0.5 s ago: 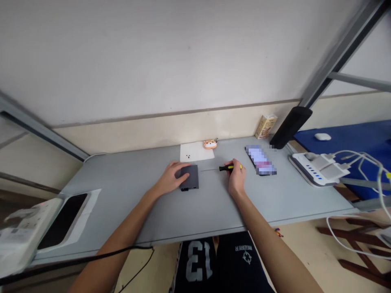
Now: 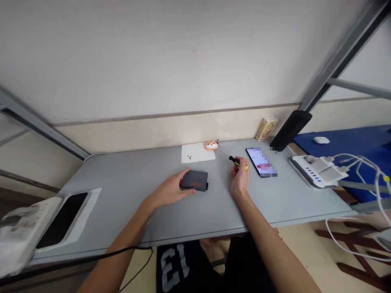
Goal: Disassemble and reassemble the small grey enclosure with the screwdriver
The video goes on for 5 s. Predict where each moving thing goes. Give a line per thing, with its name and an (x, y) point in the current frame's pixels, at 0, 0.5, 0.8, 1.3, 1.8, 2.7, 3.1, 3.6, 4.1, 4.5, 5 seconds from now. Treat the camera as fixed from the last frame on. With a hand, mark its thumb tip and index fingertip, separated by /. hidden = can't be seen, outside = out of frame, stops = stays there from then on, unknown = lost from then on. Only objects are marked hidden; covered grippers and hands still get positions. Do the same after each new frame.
black and yellow screwdriver: (235, 161) (240, 168) (232, 173) (233, 176) (204, 157) (219, 154) (219, 155) (220, 155) (213, 158) (218, 154) (234, 148)
grey enclosure cover with orange lettering: (195, 180) (203, 173) (205, 172) (206, 173) (201, 173) (219, 167) (218, 167) (218, 167) (225, 165) stops
grey enclosure base tray: (197, 186) (204, 178) (206, 178) (203, 179) (195, 177) (202, 177) (200, 176) stops
left hand: (195, 190)/(193, 171) (202, 185)/(198, 167) (199, 183)/(198, 165) (201, 185)/(199, 163) (198, 186)/(198, 164) (201, 182)/(204, 166) (198, 181)/(199, 165) (197, 182)/(200, 166) (199, 184)/(198, 177) (197, 176)/(197, 178) (206, 153)/(205, 154)
right hand: (243, 158)/(237, 159) (249, 160)/(241, 166) (234, 166)/(231, 174) (237, 172)/(230, 175) (197, 156)/(201, 163) (217, 147)/(218, 156) (218, 147)/(218, 155) (219, 147)/(219, 155) (209, 153)/(209, 162) (218, 147)/(215, 155) (241, 141)/(235, 144)

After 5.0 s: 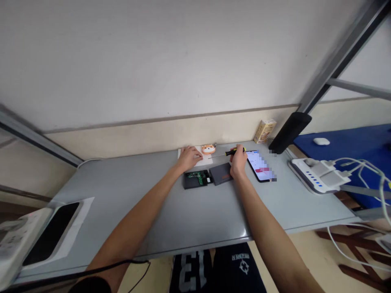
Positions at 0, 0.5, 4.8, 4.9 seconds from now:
green circuit board: (200, 177) (203, 177) (204, 196) (204, 196)
left hand: (203, 157)/(202, 158) (205, 180)/(206, 172) (155, 171)/(156, 166) (174, 174)/(176, 169)

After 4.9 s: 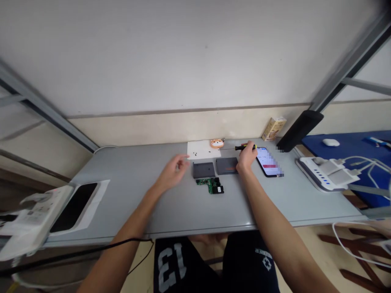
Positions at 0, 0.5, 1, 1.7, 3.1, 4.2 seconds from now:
black and yellow screwdriver: (241, 147) (234, 150) (232, 149) (229, 150) (222, 149) (223, 148)
left hand: (185, 162)/(186, 158) (188, 167)/(191, 168) (214, 188)/(215, 181) (186, 160)/(189, 159) stops
right hand: (251, 141)/(244, 145) (243, 142)/(236, 147) (240, 143)/(233, 148) (237, 143)/(231, 148) (228, 141)/(223, 148) (231, 140)/(225, 147)

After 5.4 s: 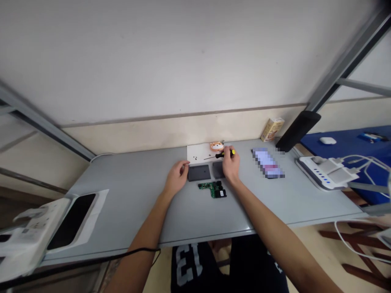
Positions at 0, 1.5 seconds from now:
black and yellow screwdriver: (222, 155) (227, 195)
right hand: (227, 147)/(222, 154) (217, 204)/(214, 193)

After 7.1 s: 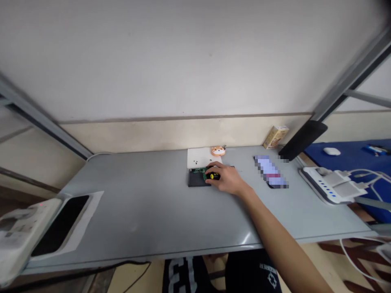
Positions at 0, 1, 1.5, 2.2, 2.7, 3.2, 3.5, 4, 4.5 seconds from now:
black and yellow screwdriver: (218, 175) (217, 175) (214, 179) (215, 180) (214, 180) (214, 181) (223, 173) (230, 151) (227, 156)
right hand: (208, 180)/(206, 176) (208, 181)/(206, 176) (205, 184)/(204, 178) (204, 184)/(203, 177) (204, 183)/(203, 177) (207, 188)/(202, 174) (215, 176)/(211, 164) (235, 142)/(228, 149) (226, 149)/(225, 156)

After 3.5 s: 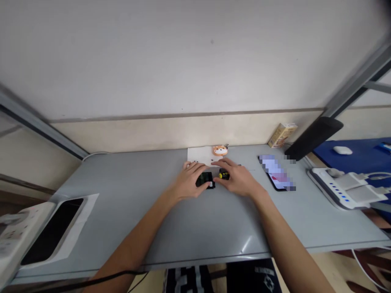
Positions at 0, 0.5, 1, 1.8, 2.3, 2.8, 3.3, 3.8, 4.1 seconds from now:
black and yellow screwdriver: (225, 175) (233, 152) (229, 156) (231, 155) (226, 161) (221, 163) (227, 161) stops
tiny black screw: (212, 160) (212, 160) (213, 161) (215, 158) (212, 160) (209, 163) (206, 165) (205, 169) (204, 170)
left hand: (209, 182)/(211, 170) (208, 188)/(211, 170) (209, 188)/(211, 171) (210, 188)/(212, 173) (210, 188)/(213, 173) (210, 188)/(214, 173) (202, 170)/(202, 165) (203, 171)/(203, 172) (203, 171)/(203, 171)
right hand: (216, 179)/(213, 165) (239, 142)/(231, 149) (229, 149)/(227, 156) (236, 145)/(231, 154) (220, 158)/(220, 158) (216, 162)/(217, 161) (231, 151)/(225, 160) stops

